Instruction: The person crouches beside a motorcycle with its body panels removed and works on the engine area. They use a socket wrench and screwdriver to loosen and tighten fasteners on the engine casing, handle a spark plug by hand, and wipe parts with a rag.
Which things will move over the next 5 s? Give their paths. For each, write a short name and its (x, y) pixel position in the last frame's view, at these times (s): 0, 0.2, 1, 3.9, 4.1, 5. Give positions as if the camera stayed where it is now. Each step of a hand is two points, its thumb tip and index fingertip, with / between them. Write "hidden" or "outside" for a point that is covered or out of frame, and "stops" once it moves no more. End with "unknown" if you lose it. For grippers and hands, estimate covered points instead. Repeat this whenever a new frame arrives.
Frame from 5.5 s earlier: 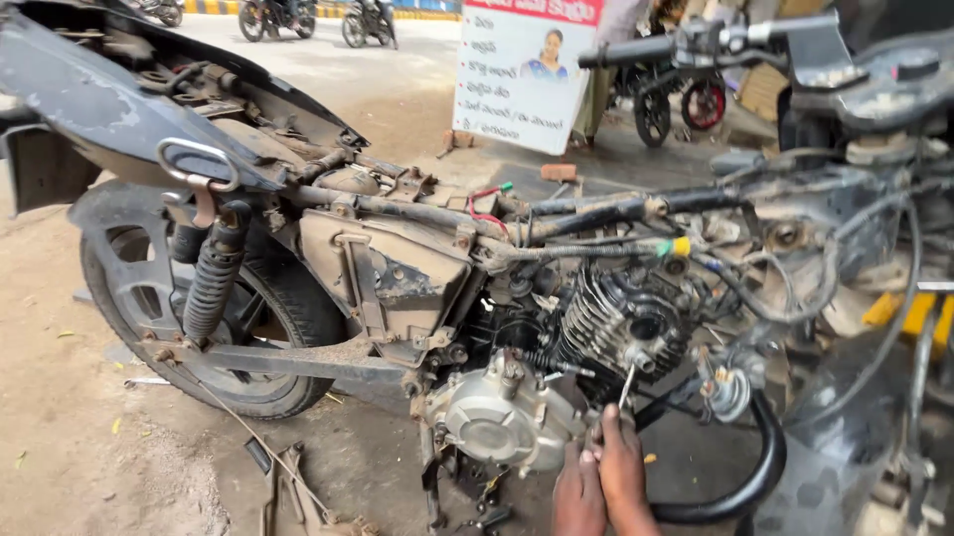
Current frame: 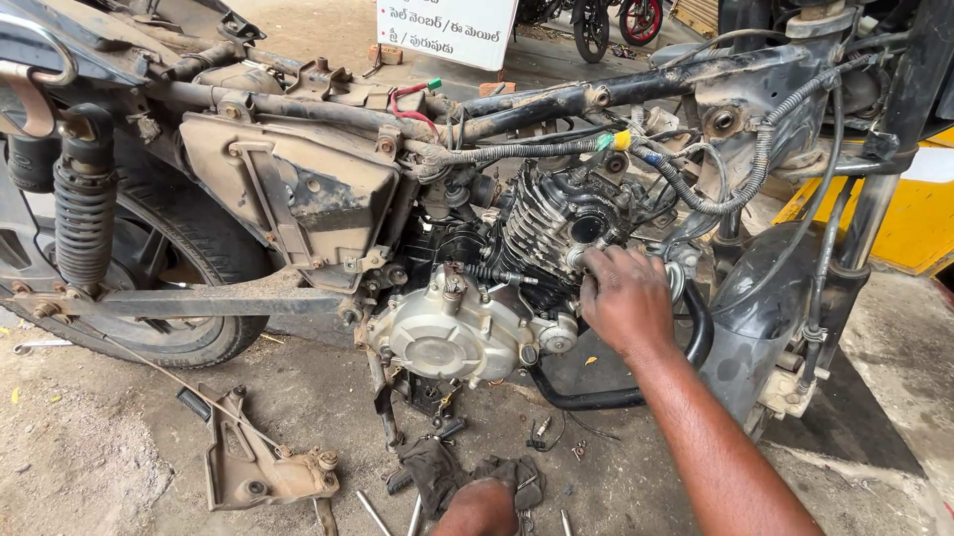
tubular metal spark plug socket: (581, 259) (589, 269) (609, 280) (583, 267) (573, 264) (593, 271)
right hand: (588, 279)/(588, 258) (591, 282)/(593, 267) (626, 297)/(641, 292) (577, 275)/(597, 263) (577, 281)/(579, 261) (588, 288)/(622, 262)

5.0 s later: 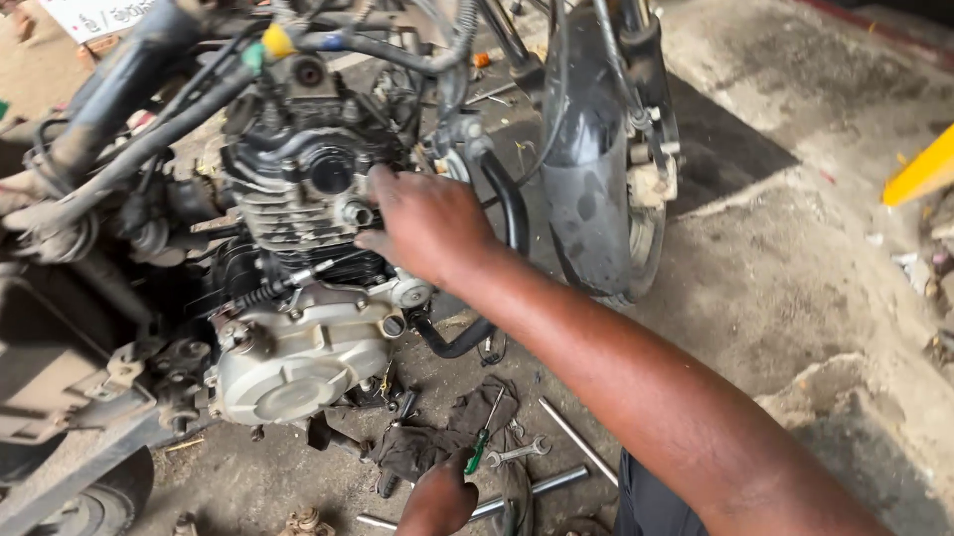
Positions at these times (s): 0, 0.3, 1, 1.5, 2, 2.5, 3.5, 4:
left hand: (464, 491)/(468, 450) (449, 512)/(451, 473) (442, 515)/(447, 477) (444, 515)/(451, 474) stops
right hand: (367, 235)/(381, 183) (378, 215)/(366, 174) (363, 211)/(361, 168) (355, 219)/(375, 189) (360, 209)/(353, 168) (353, 229)/(368, 184) (346, 227)/(369, 190) (363, 211)/(362, 204)

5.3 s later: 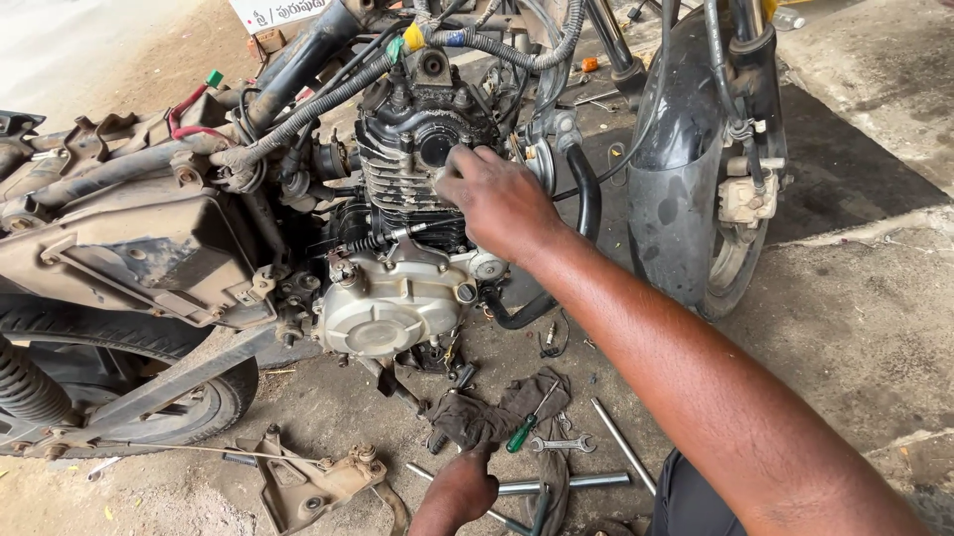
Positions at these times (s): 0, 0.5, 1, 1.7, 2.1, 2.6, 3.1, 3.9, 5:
right hand: (467, 194)/(445, 178) (462, 199)/(440, 179) (456, 205)/(464, 184) (469, 201)/(482, 188) (448, 195)/(449, 166) (439, 206)/(445, 166) (459, 200)/(461, 171) (460, 202)/(440, 183) (453, 203)/(429, 187)

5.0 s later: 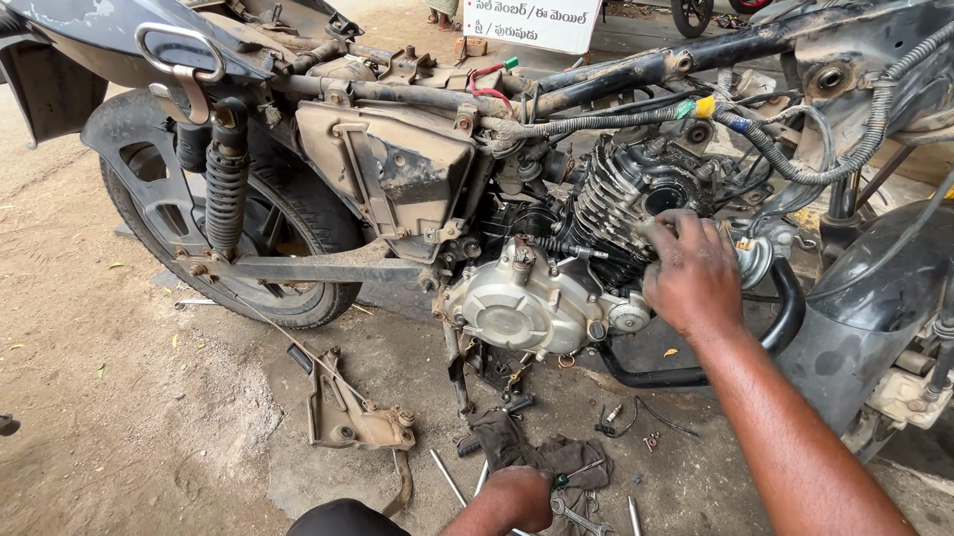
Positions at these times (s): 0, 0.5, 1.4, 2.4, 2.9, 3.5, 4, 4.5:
tubular metal spark plug socket: (650, 232) (659, 235) (647, 235) (676, 256) (634, 314) (645, 265) (565, 433) (534, 416)
white ceramic spark plug: hidden hidden hidden hidden (659, 247) (657, 248) (575, 411) (574, 426)
left hand: (533, 513)/(538, 503) (532, 511)/(539, 498) (533, 511)/(538, 499) (538, 510)/(540, 495) (564, 418)/(565, 408) (550, 432)/(559, 416) (560, 408)/(563, 421) (555, 418)/(558, 419)
right hand: (659, 258)/(650, 234) (647, 245)/(665, 221) (647, 253)/(652, 219) (706, 271)/(709, 270) (661, 329)/(637, 326) (670, 260)/(648, 268) (589, 427)/(564, 441) (595, 437)/(564, 455)

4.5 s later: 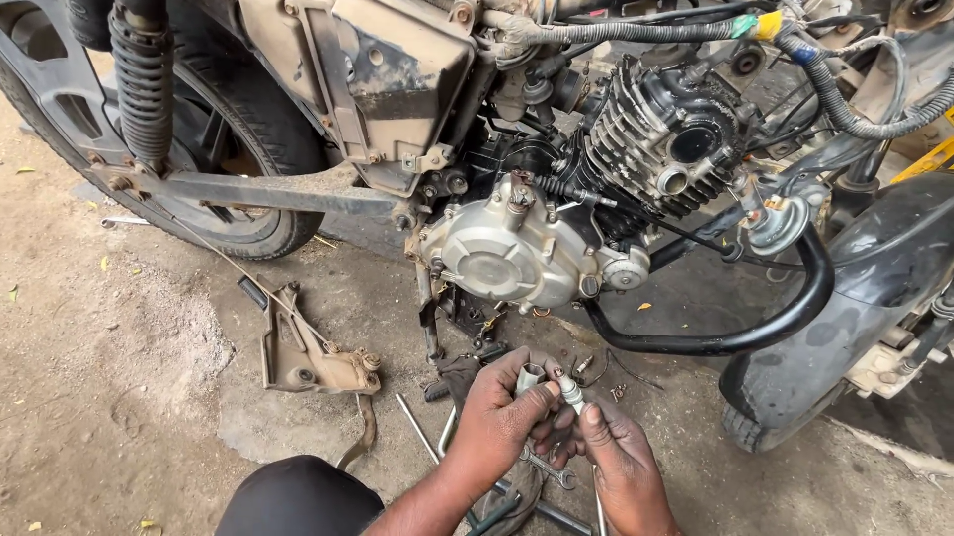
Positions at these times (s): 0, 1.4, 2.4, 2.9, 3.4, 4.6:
tubular metal spark plug socket: (529, 381) (508, 360) (505, 354) (511, 367) hidden (547, 403)
white ceramic spark plug: (569, 390) (541, 350) (542, 339) (551, 363) hidden (586, 407)
light grey-beige rag: (522, 488) (522, 488) (507, 508) (648, 445) outside hidden
left hand: (554, 385)/(556, 385) (554, 368)/(543, 346) (545, 360)/(544, 330) (549, 378)/(552, 364) (566, 450)/(569, 429) (578, 424)/(573, 413)
right hand: (593, 405)/(555, 420) (550, 500)/(540, 487) (534, 486)/(533, 473) (655, 371)/(663, 370) (602, 387)/(600, 378) (606, 400)/(597, 384)

